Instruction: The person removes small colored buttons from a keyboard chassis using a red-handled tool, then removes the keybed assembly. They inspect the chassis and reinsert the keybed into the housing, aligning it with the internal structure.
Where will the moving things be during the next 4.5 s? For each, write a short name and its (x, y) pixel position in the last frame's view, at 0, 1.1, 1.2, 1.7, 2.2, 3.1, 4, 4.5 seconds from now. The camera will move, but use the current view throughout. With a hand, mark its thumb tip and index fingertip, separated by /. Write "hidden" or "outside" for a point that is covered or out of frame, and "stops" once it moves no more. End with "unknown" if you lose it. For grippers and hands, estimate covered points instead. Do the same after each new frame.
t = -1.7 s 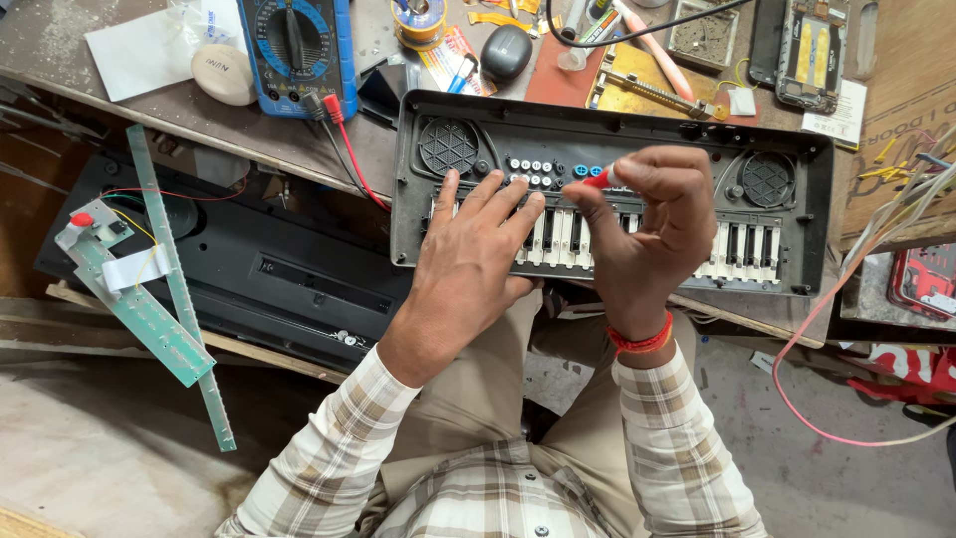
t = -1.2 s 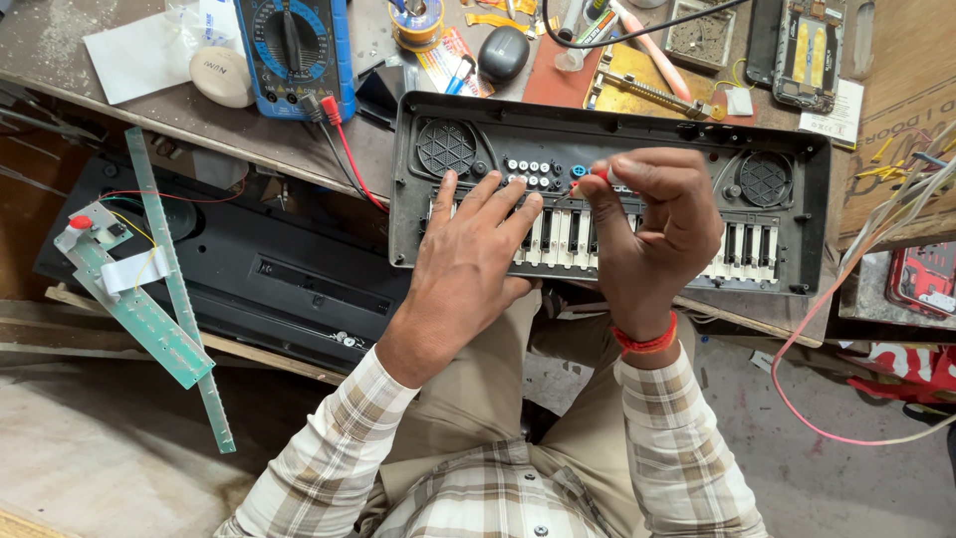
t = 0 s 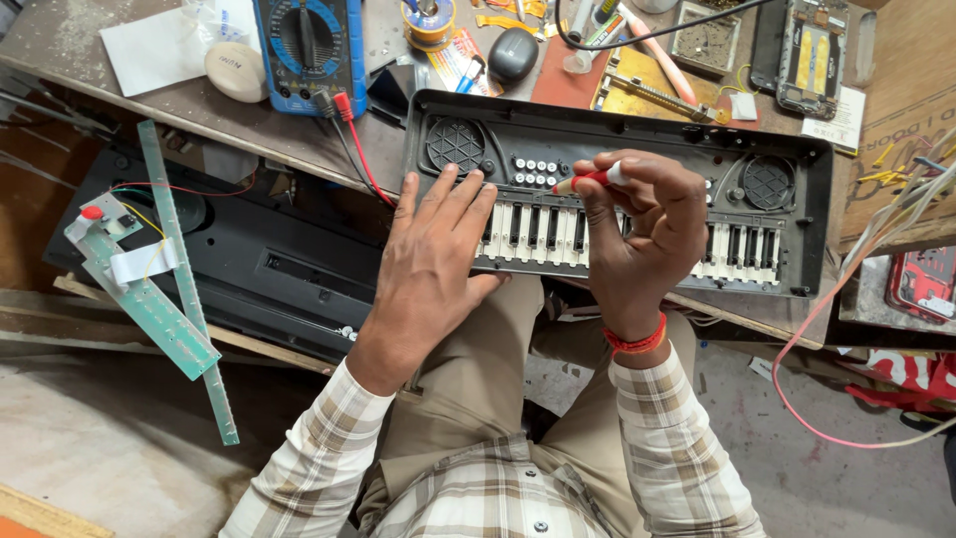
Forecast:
red-handled screwdriver with white cap: (595, 178) (542, 173) (533, 170) (523, 179) (525, 173) (522, 167) (531, 173) (533, 171)
right hand: (582, 182)/(628, 167) (525, 189)/(561, 165) (516, 178)/(549, 160) (525, 180)/(532, 169) (515, 177)/(536, 155) (500, 171)/(526, 156) (508, 171)/(542, 156) (509, 169)/(537, 149)

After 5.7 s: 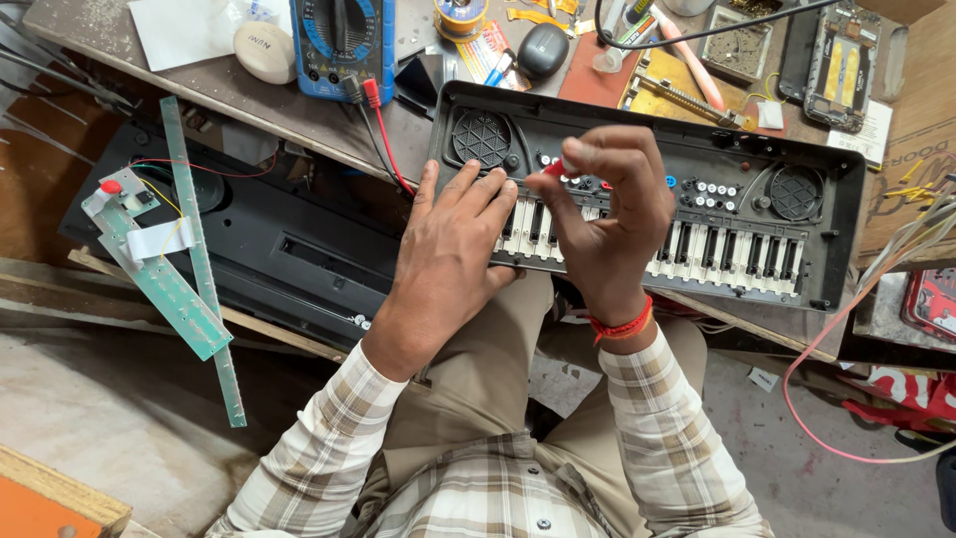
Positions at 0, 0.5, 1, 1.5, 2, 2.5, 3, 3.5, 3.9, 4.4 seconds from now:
red-handled screwdriver with white cap: (556, 169) (565, 165) (551, 165) (523, 160) (516, 171) (503, 152) (486, 160) (483, 157) (484, 161) (476, 159)
left hand: (506, 275)/(511, 181) (510, 277)/(510, 178) (504, 272)/(458, 162) (505, 268)/(463, 172) stops
right hand: (532, 180)/(570, 152) (563, 166)/(587, 141) (549, 171)/(579, 150) (522, 166)/(547, 140) (521, 176)/(536, 161) (489, 157)/(509, 140) (483, 158)/(482, 143) (480, 156)/(484, 143) (483, 158)/(485, 147) (481, 166)/(483, 154)

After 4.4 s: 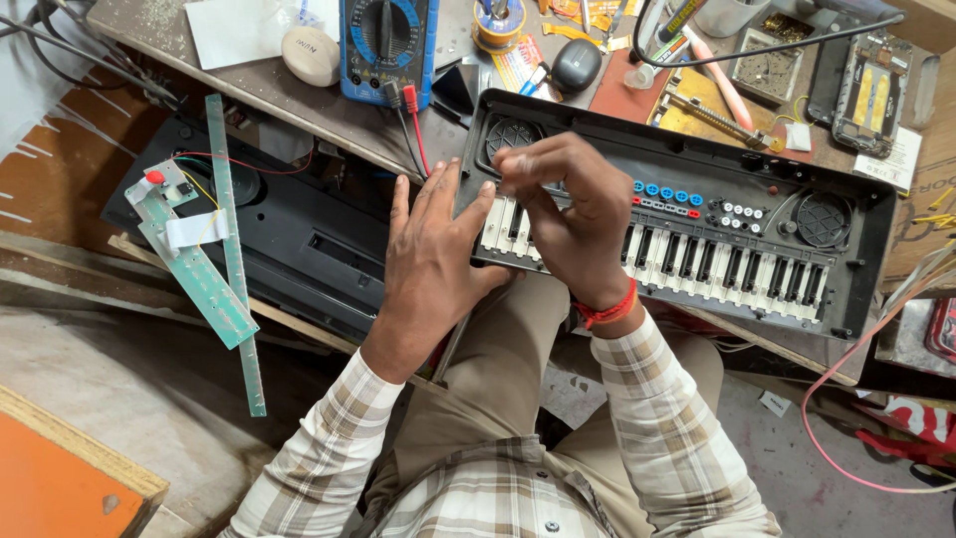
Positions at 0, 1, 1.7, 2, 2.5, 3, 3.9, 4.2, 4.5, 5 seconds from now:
red-handled screwdriver with white cap: (503, 167) (520, 169) (505, 171) (519, 167) (514, 168) (524, 164) (686, 165) (715, 199) (719, 203) (724, 210)
left hand: (507, 276)/(490, 181) (509, 275)/(485, 182) (503, 276)/(483, 190) (506, 275)/(484, 184) (512, 273)/(486, 182) (512, 276)/(487, 182) (496, 203)/(495, 172) (498, 182)/(491, 172) (494, 179)/(484, 174) (504, 178)/(482, 167)
right hand: (508, 175)/(511, 163) (510, 173)/(517, 170) (480, 188)/(507, 177) (513, 175)/(521, 171) (516, 165)/(509, 147) (507, 165)/(530, 145) (700, 164)/(743, 163) (732, 199)/(784, 199) (736, 204)/(780, 210) (743, 208)/(788, 214)

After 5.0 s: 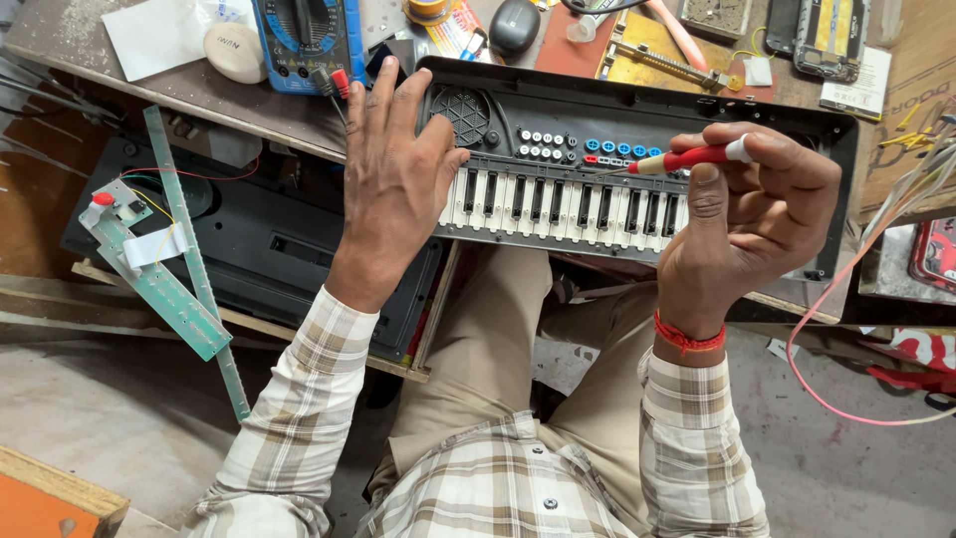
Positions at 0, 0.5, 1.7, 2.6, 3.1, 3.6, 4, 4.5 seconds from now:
red-handled screwdriver with white cap: (687, 158) (756, 134) (644, 171) (820, 209) (826, 203) (819, 208) (811, 199) (832, 202)
left hand: (469, 155)/(445, 146) (486, 139)/(480, 139) (551, 168)/(555, 161) (550, 172)/(552, 173) (560, 172)/(559, 175) (546, 174)/(560, 179) stops
right hand: (706, 153)/(752, 153) (754, 117)/(768, 109) (623, 173)/(623, 155) (791, 205)/(794, 197) (804, 208)/(797, 206) (794, 212)/(789, 210) (798, 206)/(788, 198) (813, 209)/(804, 209)

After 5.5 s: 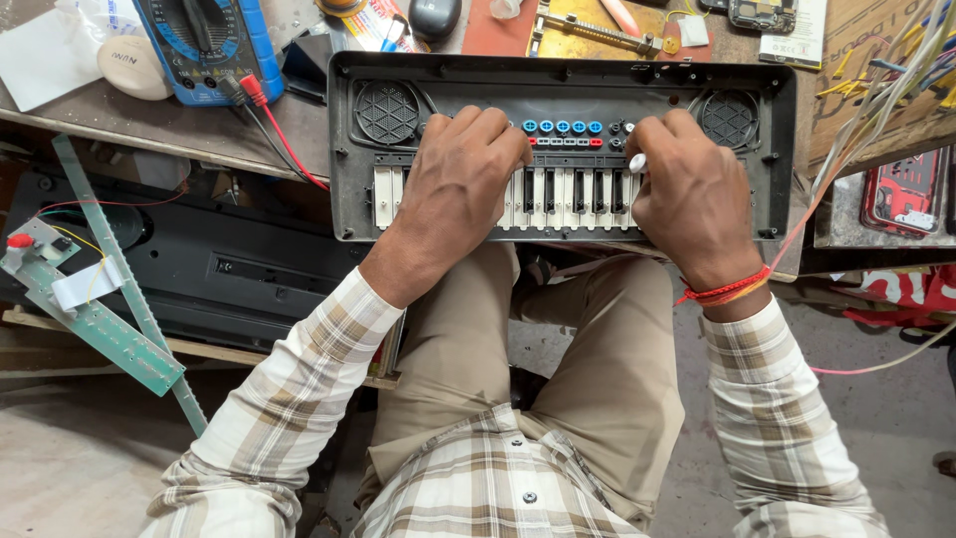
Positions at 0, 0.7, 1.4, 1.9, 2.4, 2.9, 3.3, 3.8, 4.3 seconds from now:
red-handled screwdriver with white cap: (639, 166) (684, 150) (615, 169) (662, 142) (679, 147) (659, 157) (659, 144) (585, 191) (567, 233)
left hand: (503, 150)/(514, 163) (507, 152)/(518, 159) (553, 146)/(571, 153) (537, 129)/(568, 125) (529, 128)/(563, 112) (532, 127)/(568, 110) (532, 128)/(566, 110) (516, 145)/(557, 130) (287, 279)/(299, 274)
right hand: (658, 165)/(641, 153) (679, 147)/(662, 143) (597, 166)/(578, 151) (616, 129)/(605, 112) (645, 155)/(660, 141) (665, 156)/(669, 154) (669, 144)/(655, 143) (560, 175)/(541, 167) (501, 216)/(506, 214)

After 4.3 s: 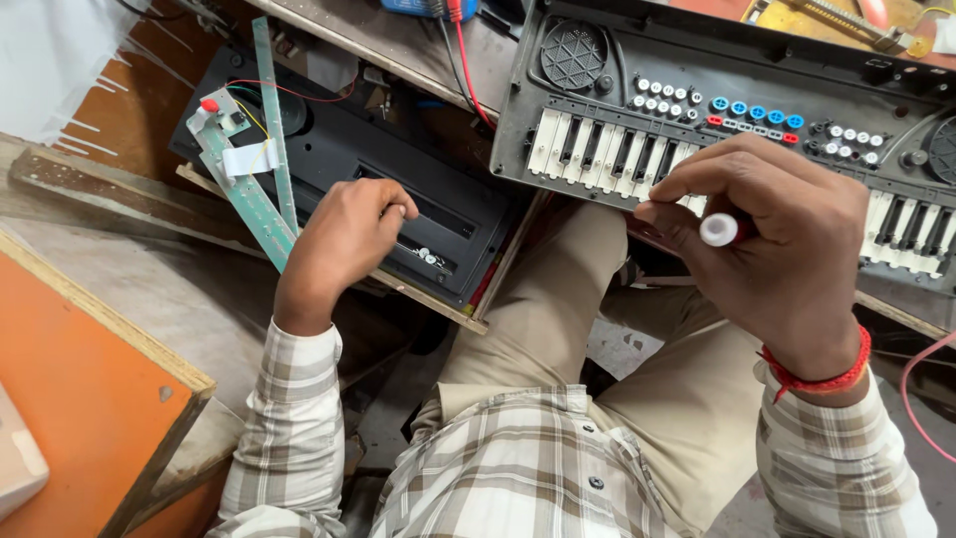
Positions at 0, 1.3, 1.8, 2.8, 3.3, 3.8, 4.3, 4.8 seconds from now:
red-handled screwdriver with white cap: (726, 230) (729, 244) (722, 250) (754, 145) (745, 144) (744, 148) (753, 144) (782, 135)
left hand: (398, 208)/(409, 207) (394, 237)/(399, 230) (385, 227)/(396, 224) (400, 220)/(401, 214) (479, 168)/(528, 161) (494, 162)/(544, 152) stops
right hand: (652, 196)/(663, 193) (650, 210)/(668, 203) (646, 218)/(664, 211) (712, 151)/(720, 124) (705, 153)/(719, 136) (704, 155)/(716, 135) (713, 150)/(722, 130) (732, 145)/(726, 121)

